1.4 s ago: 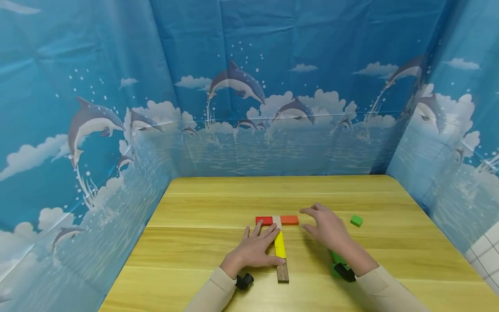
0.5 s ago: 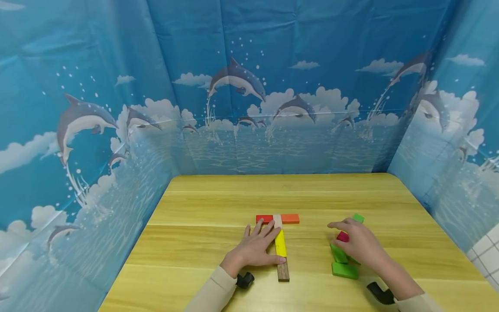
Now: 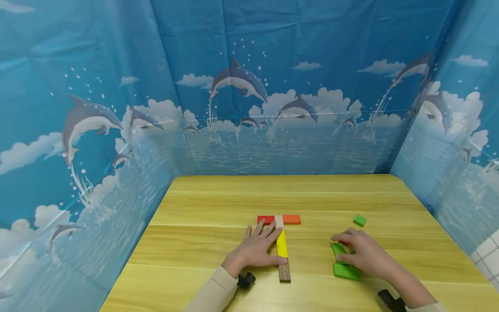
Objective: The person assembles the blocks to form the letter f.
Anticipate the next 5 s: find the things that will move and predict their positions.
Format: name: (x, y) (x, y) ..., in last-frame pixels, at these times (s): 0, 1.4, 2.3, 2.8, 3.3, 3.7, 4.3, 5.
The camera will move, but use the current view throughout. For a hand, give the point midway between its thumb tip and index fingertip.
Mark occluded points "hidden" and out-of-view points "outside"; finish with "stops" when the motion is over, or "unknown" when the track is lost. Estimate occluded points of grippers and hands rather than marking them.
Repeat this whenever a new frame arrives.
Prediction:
green rectangular block: (339, 252) (334, 255) (325, 243) (318, 235) (312, 229) (306, 222) (296, 213) (285, 206)
right hand: (340, 249) (336, 255) (329, 239) (323, 231) (316, 226) (311, 220) (301, 211) (290, 203)

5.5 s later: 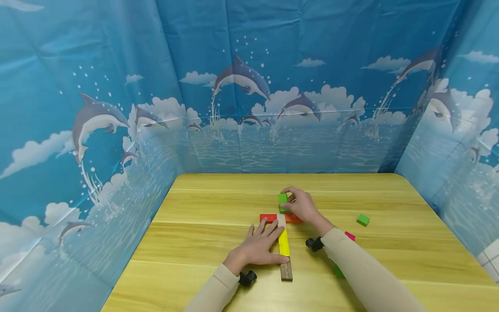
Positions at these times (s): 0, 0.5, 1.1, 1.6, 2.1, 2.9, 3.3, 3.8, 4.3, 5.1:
right hand: (288, 199) (285, 201) (285, 204) (285, 204) (285, 204) (297, 198) (305, 199) (318, 209) (333, 223) (342, 245)

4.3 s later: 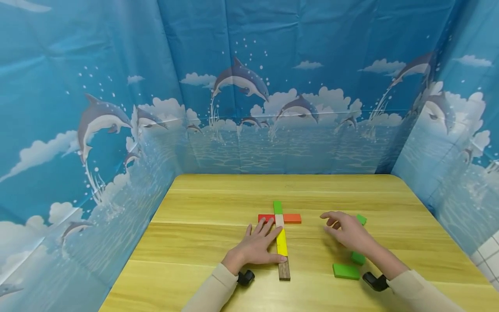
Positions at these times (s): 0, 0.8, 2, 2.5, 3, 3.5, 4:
green rectangular block: (346, 271) (346, 271) (344, 268) (343, 267) (340, 256) (338, 245) (330, 230)
right hand: (329, 222) (338, 243) (341, 268) (340, 268) (338, 257) (335, 246) (328, 230)

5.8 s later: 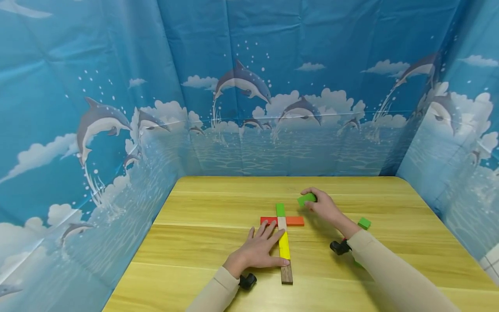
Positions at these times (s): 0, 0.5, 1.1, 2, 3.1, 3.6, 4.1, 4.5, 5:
green rectangular block: (307, 200) (300, 198) (294, 198) (287, 198) stops
right hand: (310, 198) (305, 195) (300, 195) (292, 197) (289, 197) (290, 195) (292, 195) (297, 198) (306, 202)

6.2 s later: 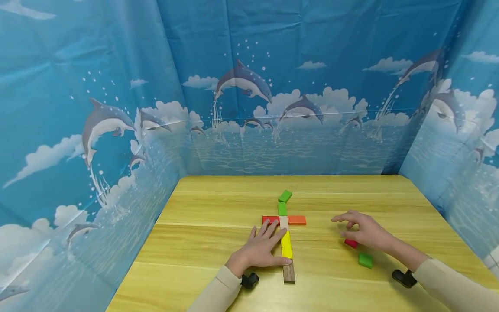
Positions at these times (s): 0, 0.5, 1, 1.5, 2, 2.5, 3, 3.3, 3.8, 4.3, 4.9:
small magenta block: (352, 243) (352, 243) (352, 243) (351, 239) (351, 239) (347, 237) (341, 231) (338, 227) (332, 223) (326, 216) (319, 206)
green block: (366, 260) (366, 260) (366, 260) (366, 260) (366, 260) (366, 260) (366, 260) (366, 260) (366, 260) (358, 251) (351, 244)
right hand: (344, 227) (350, 237) (352, 240) (353, 240) (354, 241) (350, 237) (345, 231) (342, 228) (336, 223) (332, 215) (325, 206)

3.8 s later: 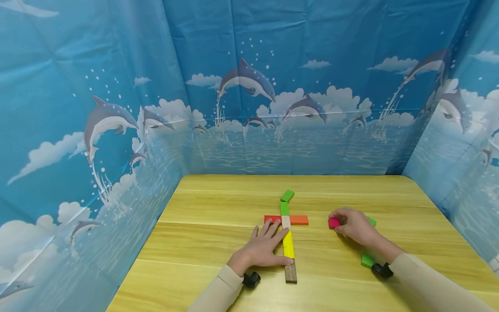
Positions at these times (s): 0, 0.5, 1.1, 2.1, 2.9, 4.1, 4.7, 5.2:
small magenta block: (334, 223) (328, 216) (322, 206) (307, 195) (301, 190) stops
green block: (367, 261) (360, 252) (354, 245) stops
right hand: (339, 223) (334, 215) (328, 206) (314, 194) (308, 190) (305, 190) (310, 190) (319, 193)

